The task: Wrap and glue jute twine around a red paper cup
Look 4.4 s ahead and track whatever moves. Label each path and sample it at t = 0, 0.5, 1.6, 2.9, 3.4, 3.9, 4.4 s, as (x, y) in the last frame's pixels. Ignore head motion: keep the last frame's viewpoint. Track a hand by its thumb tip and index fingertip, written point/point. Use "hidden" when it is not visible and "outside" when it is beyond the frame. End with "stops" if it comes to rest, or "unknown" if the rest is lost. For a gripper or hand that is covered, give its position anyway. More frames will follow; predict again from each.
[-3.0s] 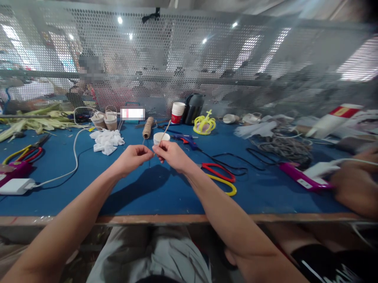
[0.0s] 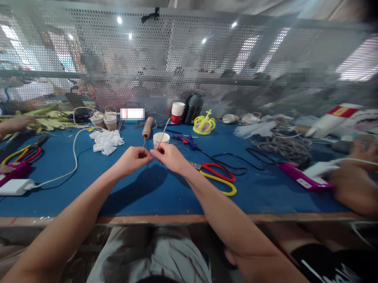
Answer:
thin twine-wrapped wire: (160, 141) (159, 141) (156, 134) (137, 135) (135, 138) stops
left hand: (154, 158)/(149, 162) (155, 159)/(152, 162) (155, 154)/(150, 157) (151, 147)/(147, 152) (151, 148)/(146, 152) (150, 145)/(146, 149) (152, 147)/(147, 151)
right hand: (150, 151)/(156, 156) (152, 146)/(156, 153) (154, 142)/(154, 146) (148, 151)/(152, 154) (147, 152)/(151, 155) (183, 131)/(185, 130) (187, 137)/(189, 136)

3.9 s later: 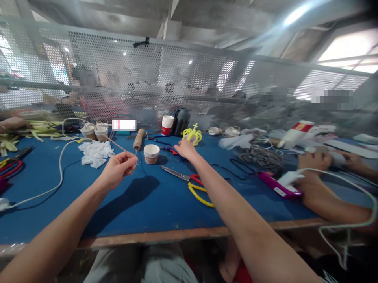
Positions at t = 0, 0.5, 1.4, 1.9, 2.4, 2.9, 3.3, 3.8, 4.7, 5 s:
blue hot glue gun: (174, 149) (178, 147) (163, 158) stops
right hand: (172, 143)/(174, 142) (176, 148)/(178, 147) (163, 168)/(166, 175) (162, 168)/(167, 177) (162, 169)/(168, 178) (161, 169)/(169, 179) (161, 169)/(167, 178) (162, 170)/(170, 178) (162, 170)/(167, 179) (164, 168)/(167, 173)

